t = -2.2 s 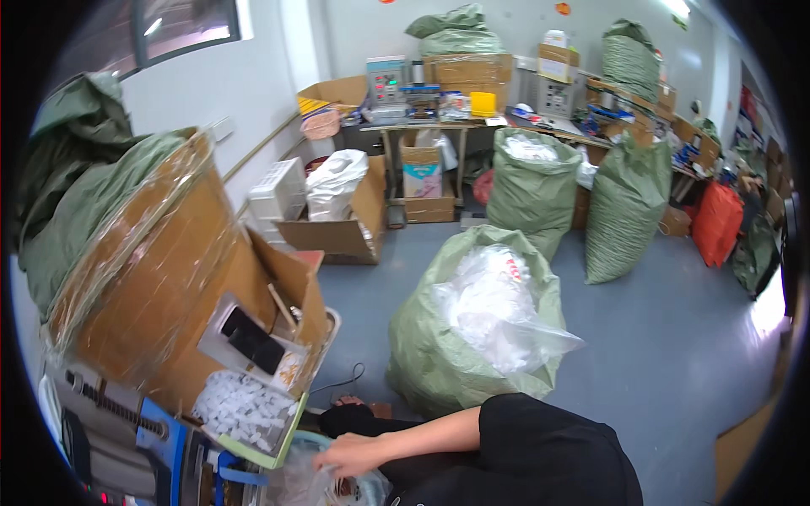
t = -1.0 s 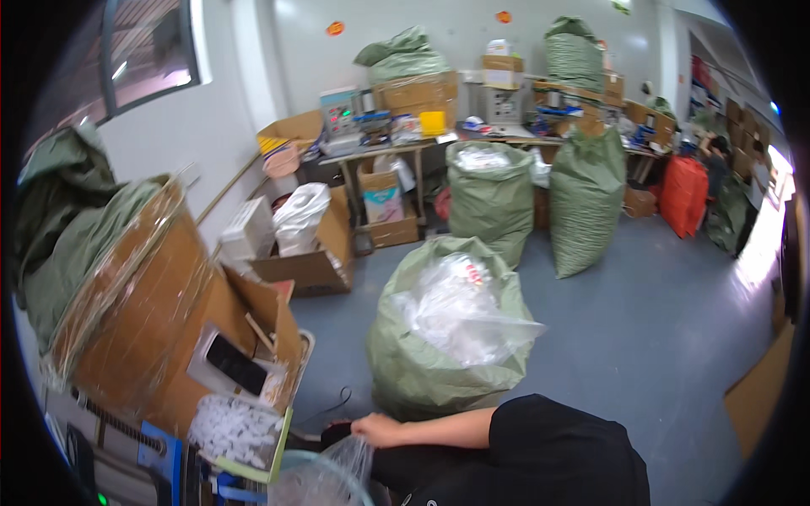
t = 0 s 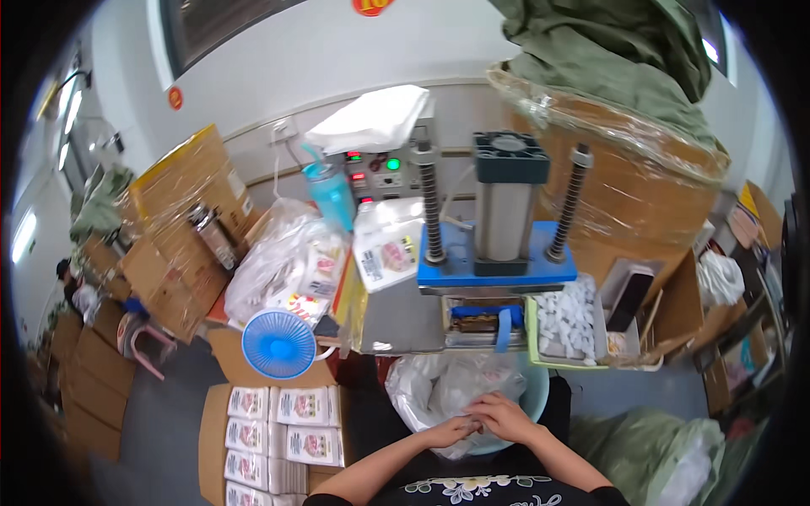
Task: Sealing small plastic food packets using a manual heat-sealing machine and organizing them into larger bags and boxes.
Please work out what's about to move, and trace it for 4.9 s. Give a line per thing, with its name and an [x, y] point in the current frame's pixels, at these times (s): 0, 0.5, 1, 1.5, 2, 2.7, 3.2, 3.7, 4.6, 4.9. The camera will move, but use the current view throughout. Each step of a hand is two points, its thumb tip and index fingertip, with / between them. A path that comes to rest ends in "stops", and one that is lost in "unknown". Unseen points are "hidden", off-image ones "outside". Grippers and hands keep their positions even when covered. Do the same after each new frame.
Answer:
left hand: [477, 424]/[479, 431] [463, 404]/[474, 403] [461, 402]/[465, 397] [432, 410]/[435, 408] [474, 408]/[475, 405] [453, 414]/[454, 408] [452, 400]/[446, 399] [470, 420]/[459, 423] [472, 416]/[465, 418] [457, 415]/[450, 415]
right hand: [481, 414]/[468, 408] [478, 424]/[474, 422] [468, 412]/[458, 396] [495, 403]/[494, 402] [476, 399]/[473, 395] [464, 395]/[461, 390] [460, 403]/[455, 396] [482, 403]/[480, 402] [483, 405]/[486, 404] [477, 410]/[475, 402]

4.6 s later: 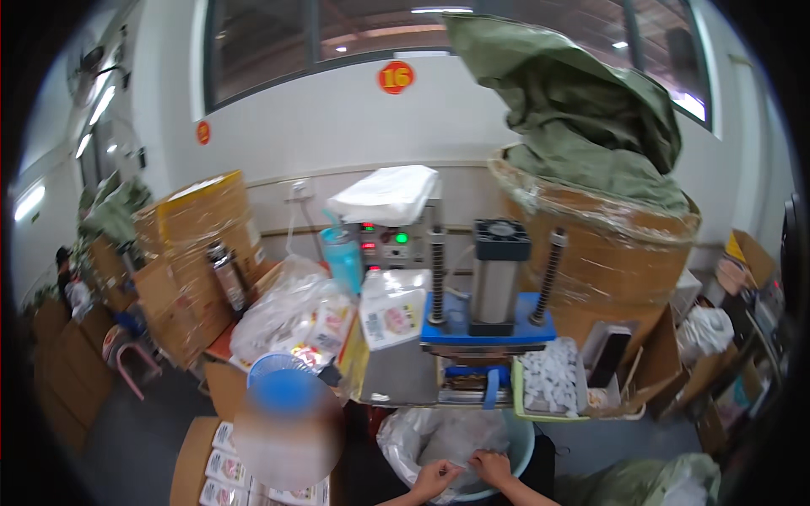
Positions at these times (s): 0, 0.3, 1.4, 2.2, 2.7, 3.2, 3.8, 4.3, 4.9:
filled clear plastic bag of packets: [461, 445] [458, 449] [488, 453] hidden outside outside [659, 500] [659, 498] outside
open green woven sack: [645, 484] [645, 484] [645, 484] [645, 484] [645, 484] outside outside outside outside
left hand: [459, 469]/[452, 471] [444, 468]/[438, 468] [447, 439]/[450, 440] [650, 498]/[642, 490] outside/[653, 497] [597, 491]/[597, 490] [632, 468]/[634, 462] [664, 439]/[663, 441] outside
right hand: [469, 460]/[473, 460] [463, 464]/[462, 458] [482, 476]/[460, 478] unknown

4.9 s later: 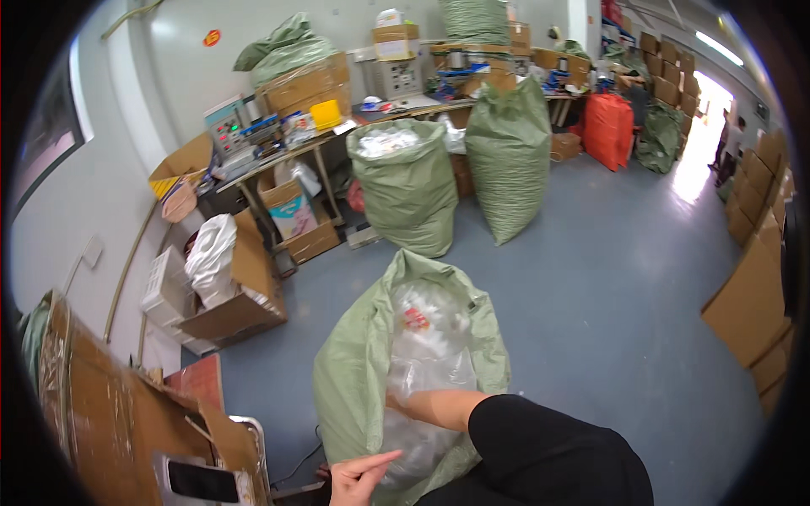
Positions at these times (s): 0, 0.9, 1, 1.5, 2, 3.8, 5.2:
filled clear plastic bag of packets: [424, 373] [379, 377] [379, 377] [379, 377] [379, 377] hidden hidden
open green woven sack: [408, 373] [392, 383] stops
left hand: [382, 462]/[391, 448] [325, 482]/[313, 463] outside unknown
right hand: [352, 401]/[348, 398] [347, 395]/[335, 389] [345, 428]/[330, 423] outside outside outside outside

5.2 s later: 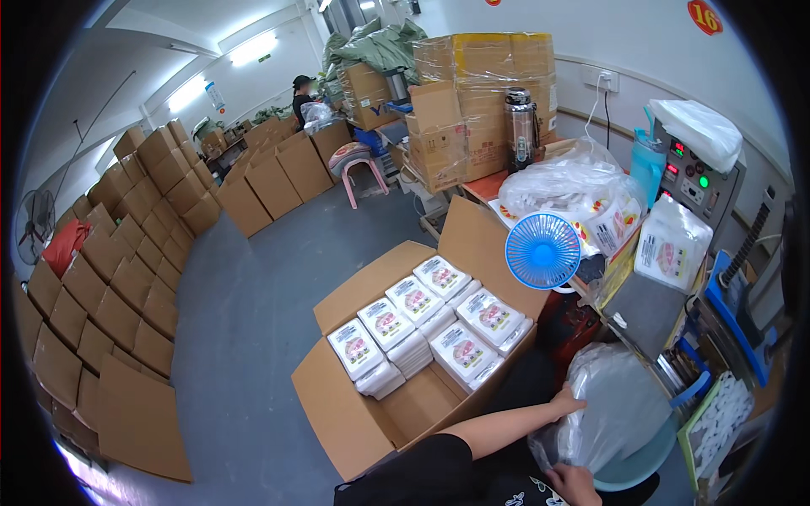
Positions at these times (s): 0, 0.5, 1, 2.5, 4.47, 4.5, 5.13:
empty clear plastic bag: [605, 411] [617, 416] [609, 407] [594, 440] [602, 429] [601, 429] [603, 413]
left hand: [586, 403]/[569, 383] [586, 407]/[585, 392] [580, 408]/[579, 395] [599, 380]/[587, 358] [464, 356]/[466, 366] [464, 356]/[467, 365] [537, 374]/[532, 383]
right hand: [553, 473]/[556, 469] [641, 484]/[636, 483] [638, 412]/[638, 408] [652, 447]/[660, 442] [572, 446]/[571, 446] [573, 446]/[571, 446] [569, 434]/[566, 440]

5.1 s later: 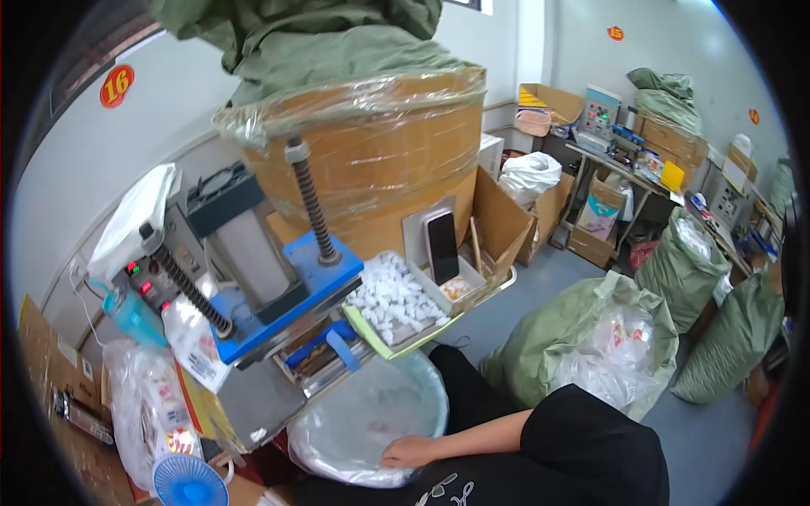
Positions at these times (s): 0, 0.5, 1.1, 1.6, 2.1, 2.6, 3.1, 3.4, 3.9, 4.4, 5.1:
stack of printed white pouches: hidden hidden hidden [377, 459] [368, 479] outside [367, 502] [372, 502] outside outside outside
left hand: [323, 501]/[335, 499] outside outside [339, 482]/[353, 464] [328, 487]/[348, 479] [368, 485]/[384, 476] [371, 491]/[381, 478] [372, 466]/[383, 462] [399, 472]/[399, 454] [398, 490]/[387, 480] [414, 501]/[392, 491]
right hand: [385, 464]/[393, 462] [386, 465]/[391, 461] outside/[314, 498] [381, 451]/[369, 433] [413, 401]/[395, 394] [336, 435]/[330, 434] [370, 445]/[353, 429] [375, 446]/[357, 428] [401, 462]/[349, 416] outside/[352, 443] [395, 492]/[380, 463]

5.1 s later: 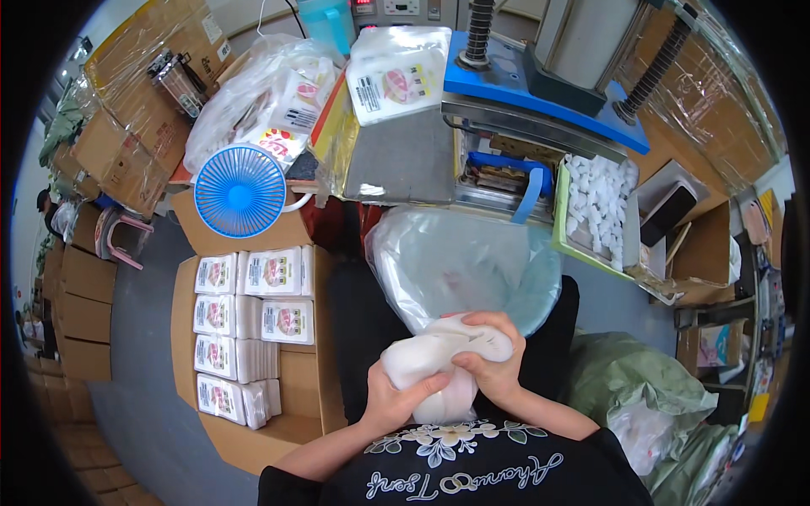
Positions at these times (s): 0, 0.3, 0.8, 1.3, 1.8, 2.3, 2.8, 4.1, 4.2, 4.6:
stack of printed white pouches: [445, 361] [434, 352] [414, 325] [448, 287] [478, 285] [443, 312] [348, 299] [319, 241] [300, 244] [334, 181]
left hand: [446, 381]/[437, 351] [429, 357]/[423, 341] [397, 335]/[404, 314] [370, 293]/[402, 263] [439, 301]/[459, 295] [380, 331]/[401, 291] [338, 350]/[309, 285] [289, 288]/[274, 257] [279, 286]/[257, 254] [309, 213]/[290, 184]
right hand: [448, 359]/[468, 319] [444, 326]/[454, 311] [460, 320]/[431, 277] [478, 289]/[471, 265] [486, 322]/[514, 282] [536, 248]/[505, 234] [576, 257]/[561, 241] [698, 237]/[699, 236] [666, 243]/[666, 243] [656, 257]/[657, 257]

